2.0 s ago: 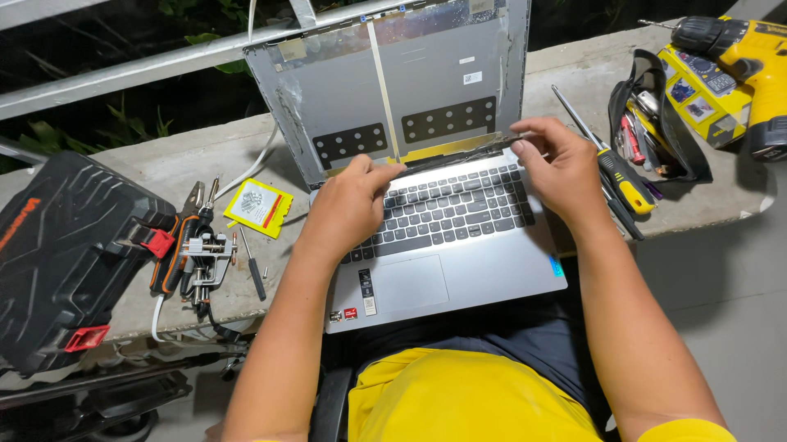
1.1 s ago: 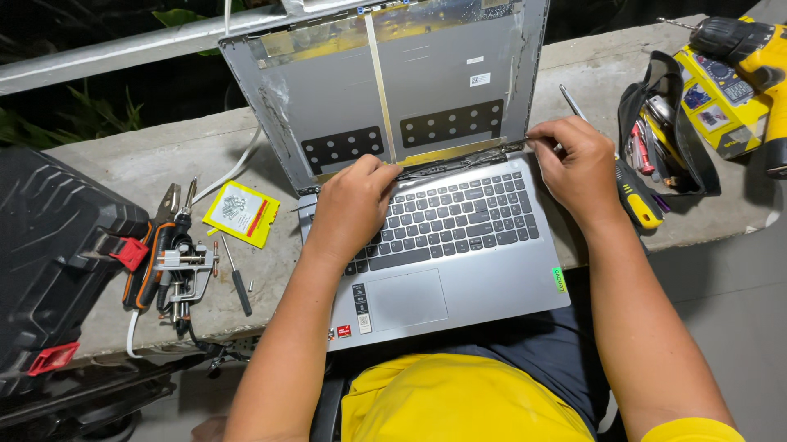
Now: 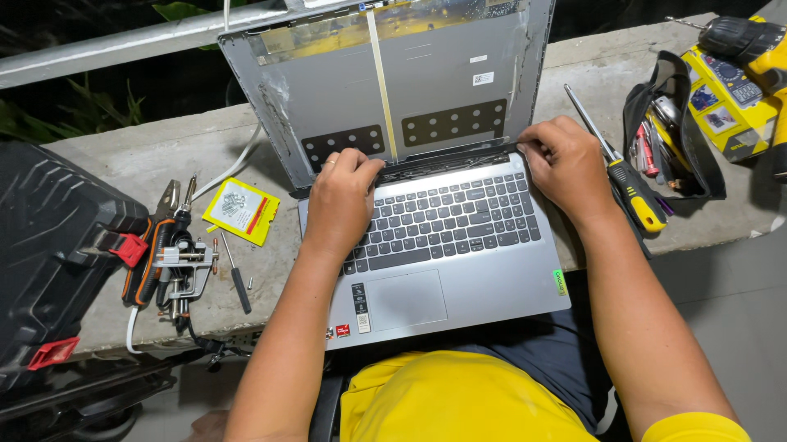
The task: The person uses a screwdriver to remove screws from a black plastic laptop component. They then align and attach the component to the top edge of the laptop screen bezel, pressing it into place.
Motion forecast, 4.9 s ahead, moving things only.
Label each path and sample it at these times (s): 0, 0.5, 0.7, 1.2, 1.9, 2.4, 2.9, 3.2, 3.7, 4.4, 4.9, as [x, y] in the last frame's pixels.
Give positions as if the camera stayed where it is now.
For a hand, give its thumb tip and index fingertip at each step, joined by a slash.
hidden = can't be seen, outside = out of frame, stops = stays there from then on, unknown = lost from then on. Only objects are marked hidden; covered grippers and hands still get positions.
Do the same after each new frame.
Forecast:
right hand: [526, 144]/[521, 140] [529, 143]/[521, 141] [524, 144]/[520, 141] [524, 143]/[521, 134] [534, 140]/[528, 135] [536, 138]/[531, 132] [534, 141]/[527, 137] [533, 145]/[527, 142] [519, 143]/[517, 134] [507, 141]/[507, 133] [528, 142]/[537, 109]

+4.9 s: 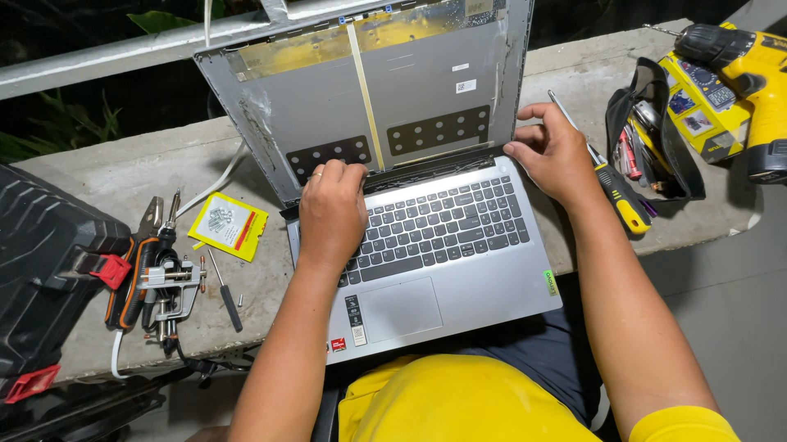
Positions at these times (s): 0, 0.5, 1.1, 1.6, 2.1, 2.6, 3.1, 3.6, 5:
left hand: [353, 181]/[363, 178] [314, 185]/[320, 173] [274, 210]/[267, 202] [271, 204]/[270, 198] [259, 207]/[256, 195] [260, 204]/[265, 198] [267, 202]/[272, 198] [267, 201]/[265, 198] [290, 195]/[281, 191]
right hand: [515, 150]/[523, 118] [507, 146]/[513, 130] [406, 175]/[398, 175] [317, 190]/[312, 191] [316, 189]/[311, 191] [317, 190]/[306, 195] [316, 190]/[315, 200] [310, 188]/[314, 200] [411, 166]/[401, 171]

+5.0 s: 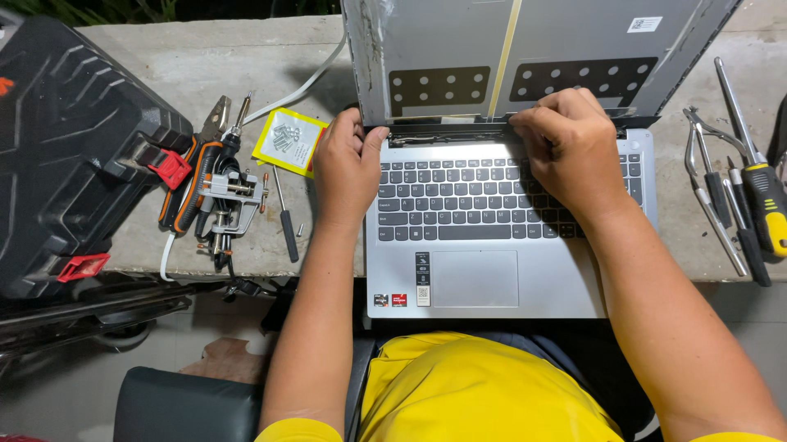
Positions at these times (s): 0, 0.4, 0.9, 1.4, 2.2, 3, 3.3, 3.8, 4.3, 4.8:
left hand: [378, 128]/[368, 122] [380, 130]/[367, 131] [377, 134]/[360, 115] [435, 165]/[429, 145] [403, 145]/[411, 155] [430, 138]/[426, 146] [501, 187]/[497, 183] [534, 249]/[545, 234] [627, 349]/[653, 332] [626, 344]/[653, 329]
right hand: [527, 123]/[517, 127] [538, 119]/[519, 121] [513, 123]/[511, 123] [489, 124]/[489, 123] [489, 121]/[491, 123] [509, 141]/[507, 137] [657, 180]/[662, 175] outside [729, 251]/[749, 234] outside

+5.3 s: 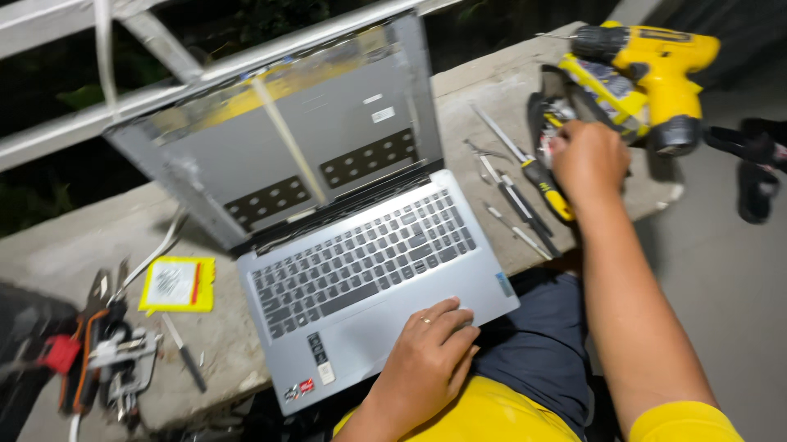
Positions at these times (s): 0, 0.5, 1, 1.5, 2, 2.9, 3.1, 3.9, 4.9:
left hand: [475, 347]/[478, 334] [453, 351]/[451, 342] [469, 349]/[471, 338] [421, 312]/[424, 303] [264, 293]/[266, 282] [251, 252]/[262, 247] [256, 250]/[262, 247] [276, 241]/[270, 243] [268, 240]/[276, 244]
right hand: [557, 143]/[562, 138] [569, 136]/[562, 122] [577, 140]/[572, 127] [473, 184]/[457, 168] [331, 234]/[316, 232] [302, 234]/[302, 232] [307, 230]/[304, 229] [305, 241]/[305, 239] [306, 238]/[310, 244]

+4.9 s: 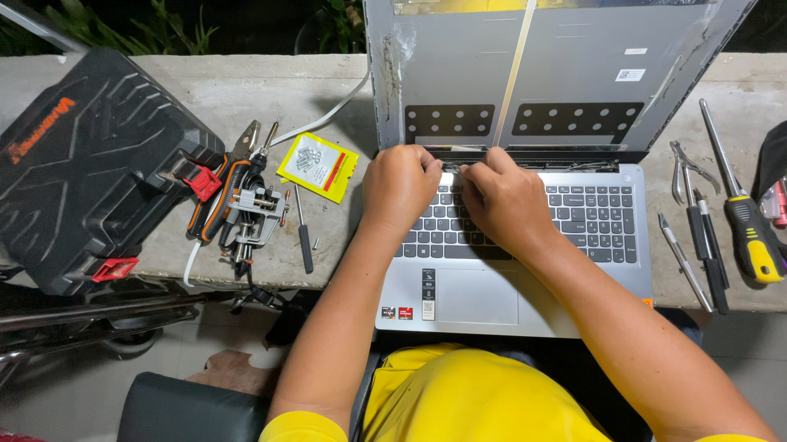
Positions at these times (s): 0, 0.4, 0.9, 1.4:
left hand: [431, 162]/[434, 170] [395, 168]/[405, 155] [402, 181]/[421, 170] [390, 164]/[393, 152]

